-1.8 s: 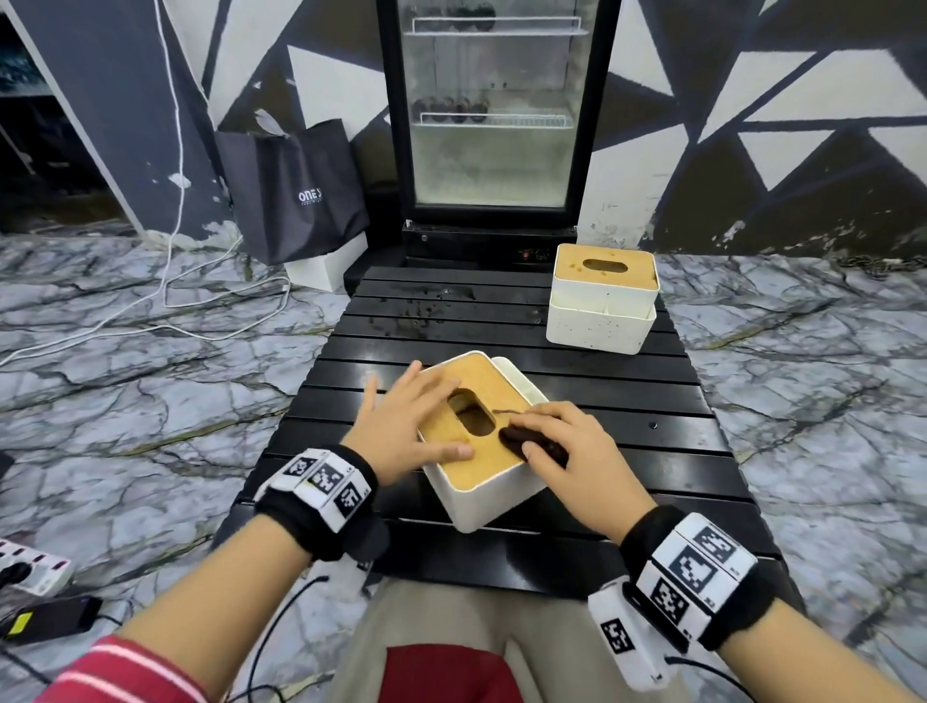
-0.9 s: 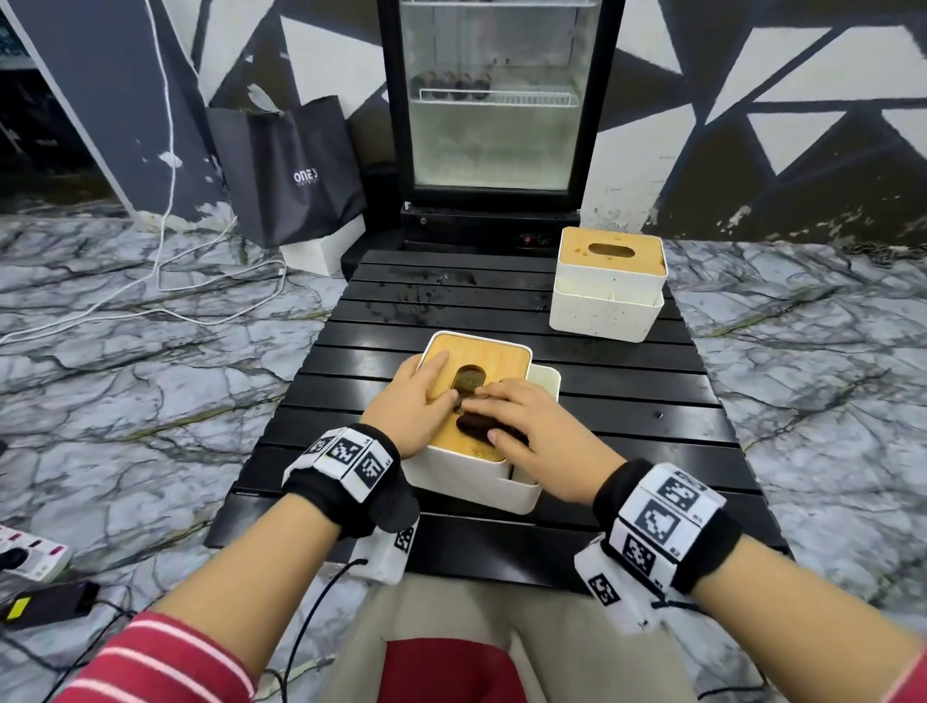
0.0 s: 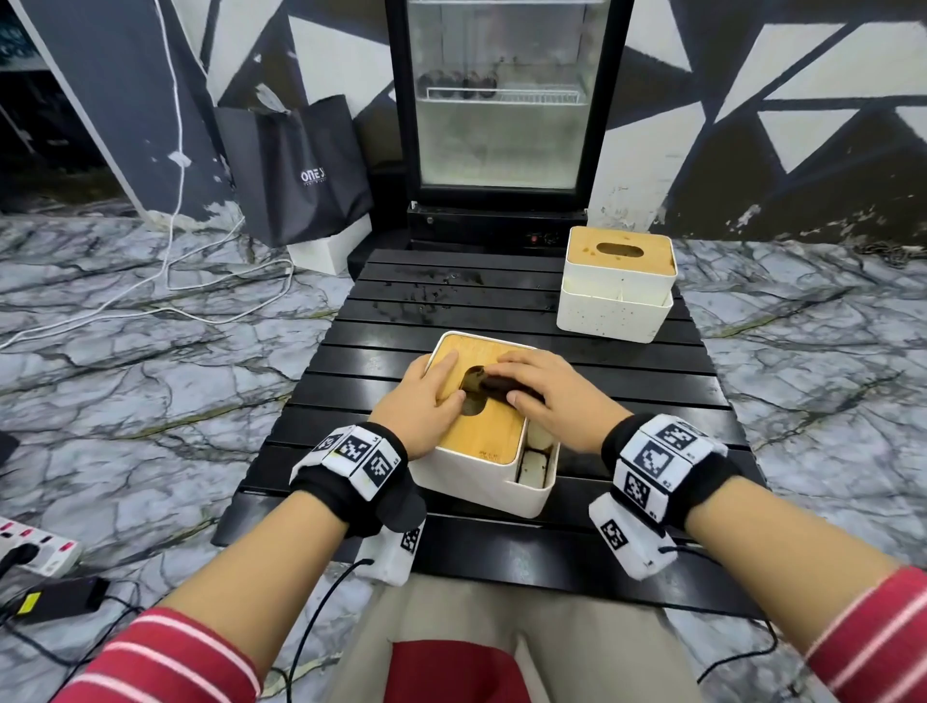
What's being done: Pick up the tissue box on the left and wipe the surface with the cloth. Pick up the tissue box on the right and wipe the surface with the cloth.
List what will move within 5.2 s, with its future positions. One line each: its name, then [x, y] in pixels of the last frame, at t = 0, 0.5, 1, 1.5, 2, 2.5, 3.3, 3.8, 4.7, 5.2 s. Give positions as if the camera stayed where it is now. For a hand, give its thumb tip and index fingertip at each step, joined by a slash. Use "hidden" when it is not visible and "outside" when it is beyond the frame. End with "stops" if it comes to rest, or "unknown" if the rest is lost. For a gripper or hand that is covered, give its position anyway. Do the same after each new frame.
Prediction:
white tissue box with wooden lid: [479, 423] [485, 423] [490, 410] [497, 410] [496, 410] [498, 410] [427, 318] [418, 271] stops
dark brown cloth: [505, 388] [507, 377] [538, 407] [615, 413] [607, 484] hidden hidden hidden hidden hidden
left hand: [463, 388]/[454, 347] [516, 412]/[477, 370] [462, 423]/[453, 365] [450, 414]/[452, 365] [452, 419]/[450, 367] [480, 476]/[460, 394] [379, 339]/[385, 290] [374, 288]/[380, 248] [393, 280]/[388, 233] [566, 287]/[569, 241]
right hand: [509, 392]/[484, 365] [510, 382]/[489, 355] [540, 413]/[515, 382] [619, 433]/[598, 397] [610, 508]/[593, 467] [569, 465]/[562, 394] [456, 337]/[457, 300] [443, 288]/[446, 255] [459, 287]/[452, 247] [630, 295]/[636, 254]

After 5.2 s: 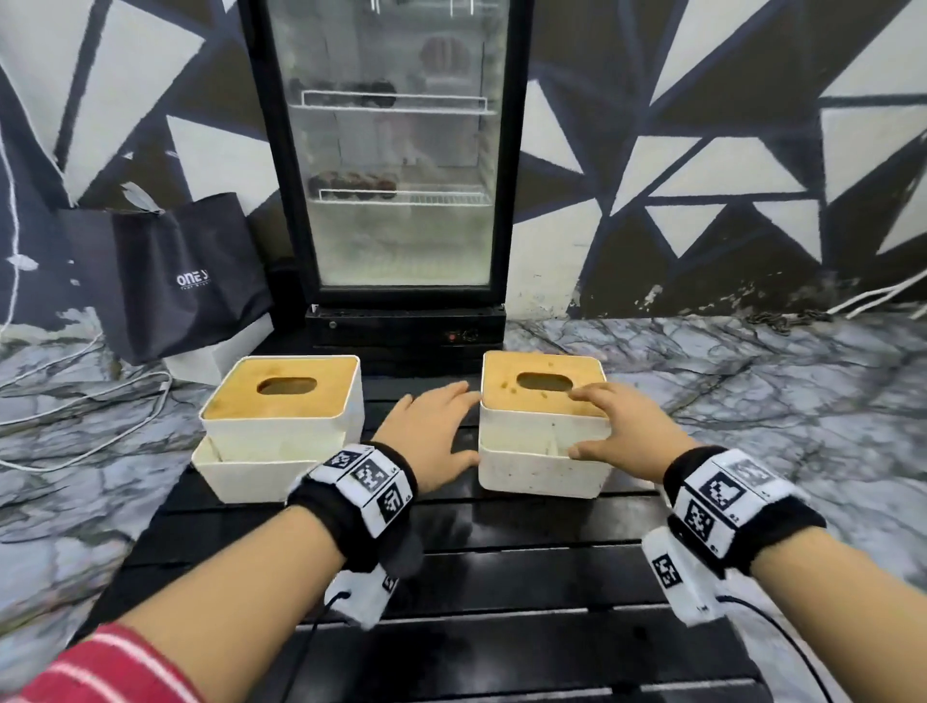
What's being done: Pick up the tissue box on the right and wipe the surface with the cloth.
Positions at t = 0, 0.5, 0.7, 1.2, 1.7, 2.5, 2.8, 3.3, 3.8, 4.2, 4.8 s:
speckled white tissue box with wooden lid: [543, 423] [542, 423] [539, 433] [493, 545] [435, 671] outside outside [418, 697] [406, 693] [358, 673] [357, 682]
dark brown cloth: hidden hidden hidden outside outside outside outside outside outside outside [477, 685]
left hand: [483, 448]/[482, 383] [508, 453]/[517, 395] [498, 470]/[509, 409] [434, 627]/[450, 537] outside/[365, 693] outside/[406, 701] outside/[507, 640] outside/[528, 633] outside/[498, 607] outside/[299, 570] unknown
right hand: [566, 452]/[565, 393] [595, 466]/[579, 407] [593, 482]/[576, 422] [568, 639]/[541, 546] outside outside/[572, 693] outside outside outside outside outside/[450, 682]

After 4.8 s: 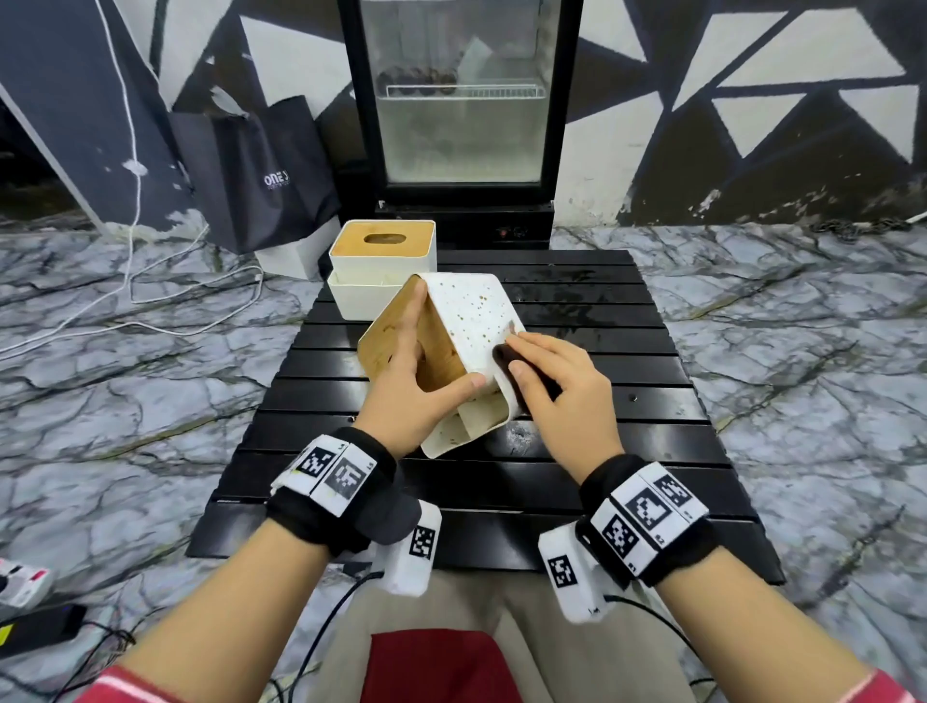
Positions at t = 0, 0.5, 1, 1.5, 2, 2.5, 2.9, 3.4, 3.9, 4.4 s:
dark brown cloth: [521, 370] [533, 356] [522, 352] [507, 347] [521, 353] [491, 337] [494, 322] [495, 288] [505, 283] [516, 355]
right hand: [517, 365]/[510, 338] [526, 358]/[521, 329] [518, 349]/[513, 315] [512, 349]/[502, 304] [529, 359]/[518, 316] [504, 343]/[495, 296] [505, 329]/[497, 282] [502, 298]/[495, 252] [513, 293]/[504, 249] [522, 361]/[515, 313]

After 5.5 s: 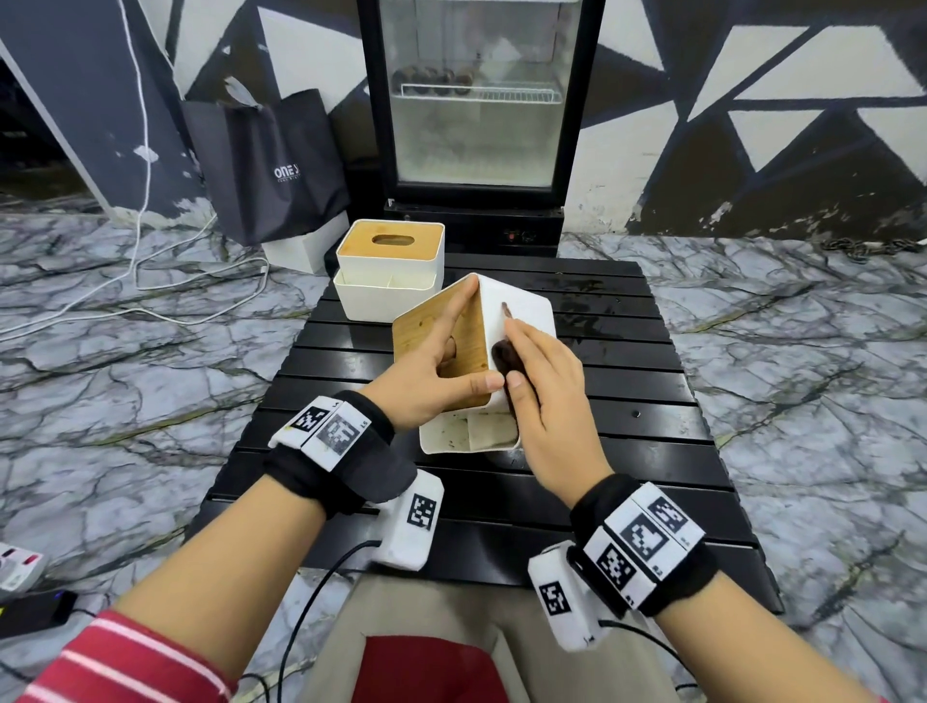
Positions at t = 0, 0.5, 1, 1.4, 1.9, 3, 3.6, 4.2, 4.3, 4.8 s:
speckled white tissue box with wooden lid: [472, 361] [478, 367] [483, 367] [481, 363] [475, 361] [489, 393] [483, 380] [478, 370] stops
dark brown cloth: [507, 358] [510, 309] [525, 306] [521, 307] [510, 370] [564, 339] [551, 366] [544, 380] [526, 380] [512, 371]
left hand: [505, 378]/[479, 276] [512, 390]/[497, 282] [509, 388]/[497, 280] [505, 383]/[491, 277] [497, 378]/[476, 275] [485, 401]/[478, 300] [489, 368]/[458, 304] [503, 400]/[457, 298] [505, 401]/[466, 299] [507, 399]/[466, 297]
right hand: [517, 367]/[507, 317] [520, 322]/[514, 277] [534, 319]/[527, 272] [532, 322]/[524, 276] [517, 382]/[516, 332] [559, 324]/[546, 285] [553, 365]/[539, 330] [543, 380]/[532, 342] [530, 383]/[518, 341] [519, 374]/[506, 334]

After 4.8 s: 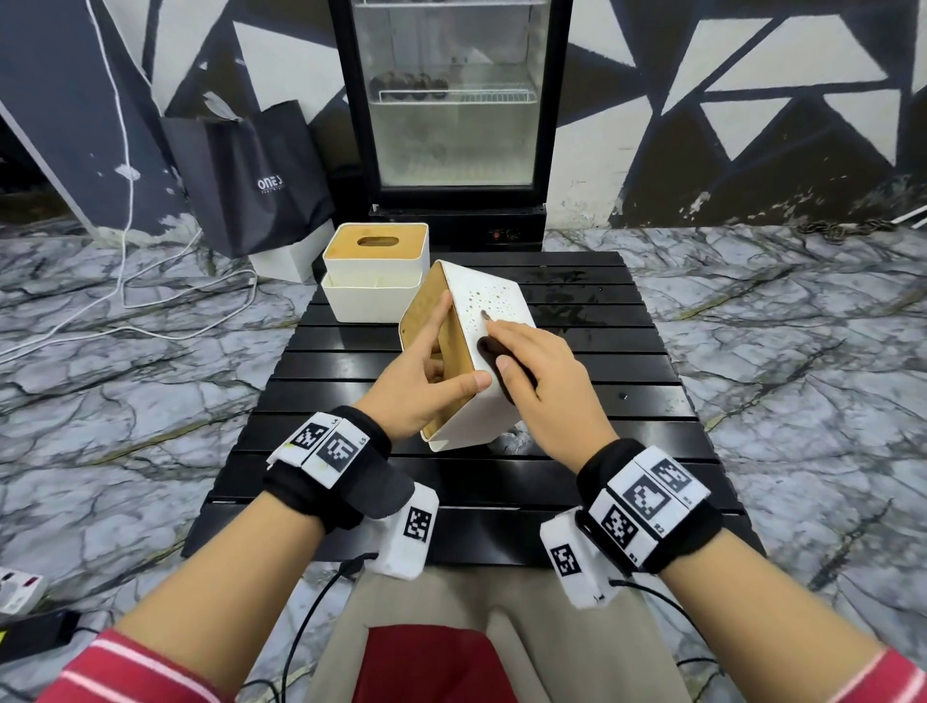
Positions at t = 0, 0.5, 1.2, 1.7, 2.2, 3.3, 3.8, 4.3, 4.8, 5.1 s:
speckled white tissue box with wooden lid: [465, 354] [465, 353] [478, 351] [479, 352] [478, 351] [495, 352] stops
dark brown cloth: [497, 355] [491, 343] [496, 347] [498, 354] [512, 351] [516, 296] [504, 308] [497, 302] [505, 282] [502, 283]
left hand: [493, 381]/[449, 288] [494, 380]/[451, 290] [503, 388]/[472, 290] [491, 361]/[467, 285] [479, 370]/[462, 292] [510, 381]/[495, 295] stops
right hand: [503, 358]/[489, 321] [497, 347]/[482, 310] [507, 350]/[491, 310] [506, 361]/[492, 318] [520, 353]/[508, 313] [525, 301]/[516, 260] [514, 314]/[504, 274] [509, 311]/[496, 272] [514, 290]/[506, 249] [512, 292]/[504, 250]

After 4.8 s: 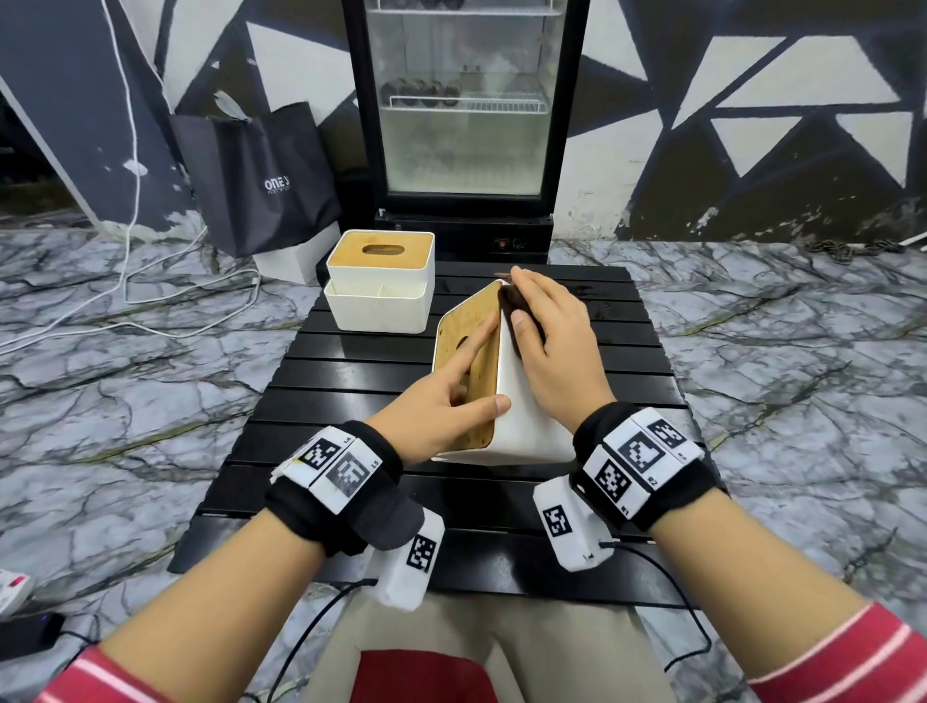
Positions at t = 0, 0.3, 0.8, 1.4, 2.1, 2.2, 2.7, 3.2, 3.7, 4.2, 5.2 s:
speckled white tissue box with wooden lid: [500, 374] [498, 374] [499, 372] [484, 373] [472, 376] [469, 377] [480, 375] [494, 380] [505, 390] [499, 418] [485, 390]
dark brown cloth: [513, 302] [509, 302] [532, 305] [534, 364] [506, 385] [515, 384] [499, 349] [499, 318] [546, 310] [555, 334] [544, 373]
left hand: [514, 400]/[503, 309] [512, 399]/[501, 309] [510, 390]/[497, 305] [508, 381]/[472, 296] [484, 376]/[452, 301] [479, 377]/[447, 301] [501, 394]/[471, 306] [511, 408]/[485, 314] [489, 435]/[489, 333] [494, 401]/[492, 311] [497, 397]/[453, 314]
right hand: [522, 311]/[515, 268] [519, 312]/[513, 269] [540, 308]/[536, 271] [542, 373]/[533, 328] [515, 394]/[503, 347] [528, 394]/[514, 347] [509, 360]/[495, 313] [510, 327]/[499, 284] [556, 311]/[543, 277] [561, 334]/[544, 295] [543, 370]/[529, 346]

